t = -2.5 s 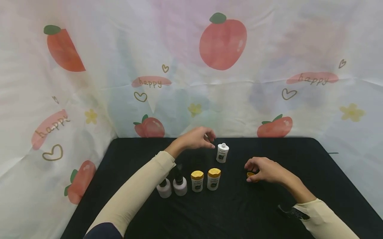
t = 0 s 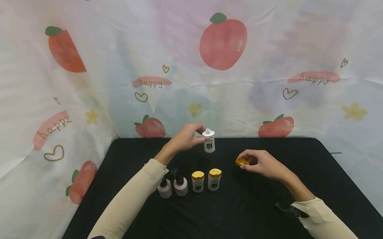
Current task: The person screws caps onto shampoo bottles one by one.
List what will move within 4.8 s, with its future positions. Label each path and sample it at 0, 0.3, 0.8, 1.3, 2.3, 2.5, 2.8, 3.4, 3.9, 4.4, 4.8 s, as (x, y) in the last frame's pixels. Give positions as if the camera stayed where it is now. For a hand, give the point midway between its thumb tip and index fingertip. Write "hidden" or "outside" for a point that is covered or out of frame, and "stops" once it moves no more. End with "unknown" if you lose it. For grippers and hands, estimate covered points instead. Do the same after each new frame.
small white shampoo bottle: (209, 141) (205, 141) (196, 145) (191, 149) (186, 148) (185, 148) (183, 147) (188, 148) (191, 146) (196, 145) (200, 146)
gold bottle cap: (242, 162) (240, 160) (236, 157) (231, 154) (226, 151) (224, 151) (222, 149) (220, 145) (219, 142) (217, 140) (217, 137)
left hand: (214, 137) (211, 136) (202, 138) (197, 141) (193, 139) (194, 143) (192, 147) (196, 150) (199, 148) (204, 147) (207, 148)
right hand: (246, 164) (245, 162) (240, 159) (235, 156) (230, 153) (228, 152) (227, 150) (223, 147) (224, 144) (222, 142) (221, 139)

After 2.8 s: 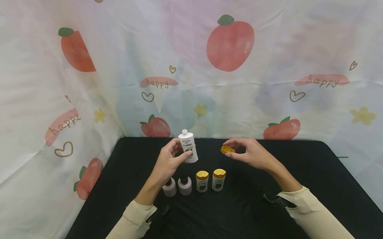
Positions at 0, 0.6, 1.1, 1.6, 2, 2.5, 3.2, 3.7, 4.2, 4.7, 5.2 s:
small white shampoo bottle: (188, 147) (193, 147) (196, 146) (201, 145) (206, 147) (207, 148) (207, 150) (207, 149) (208, 150) (208, 149) (206, 148)
gold bottle cap: (227, 150) (225, 146) (224, 143) (222, 140) (222, 138) (221, 137) (216, 131) (210, 133) (211, 134) (211, 134) (208, 133)
left hand: (197, 147) (201, 150) (204, 148) (209, 147) (212, 148) stops
right hand: (232, 151) (228, 147) (230, 145) (228, 143) (227, 140) (226, 140) (224, 133) (218, 134) stops

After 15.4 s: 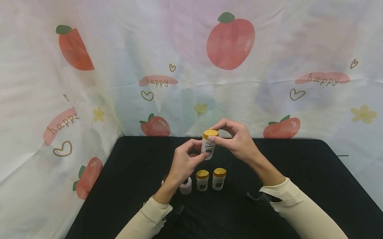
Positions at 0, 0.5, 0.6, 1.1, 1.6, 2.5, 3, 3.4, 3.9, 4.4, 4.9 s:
small white shampoo bottle: (208, 147) (208, 147) (208, 147) (208, 148) (208, 149) (207, 147) (210, 149) (212, 153) (216, 154) (221, 154) (227, 159)
gold bottle cap: (211, 134) (211, 134) (211, 134) (210, 136) (210, 136) (209, 135) (211, 136) (212, 141) (217, 143) (223, 144) (229, 149)
left hand: (214, 149) (214, 149) (214, 149) (214, 149) (214, 150) (213, 149) (216, 150) (219, 148) (224, 147) (228, 148) (235, 153)
right hand: (217, 135) (216, 135) (217, 135) (216, 136) (217, 137) (216, 136) (217, 137) (218, 142) (222, 143) (228, 145) (235, 149)

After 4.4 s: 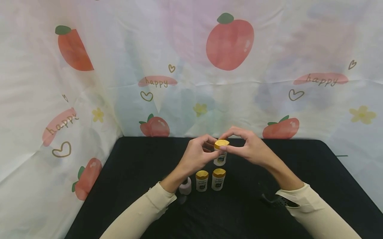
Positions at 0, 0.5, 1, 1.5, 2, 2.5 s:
small white shampoo bottle: (220, 155) (226, 160) (231, 164) (234, 173) (234, 176) (233, 179)
gold bottle cap: (222, 144) (228, 149) (232, 153) (236, 161) (236, 165) (236, 169)
left hand: (228, 148) (234, 153) (238, 158) (242, 165) (241, 170) (240, 173)
right hand: (227, 145) (234, 149) (238, 154) (241, 161) (242, 166) (241, 169)

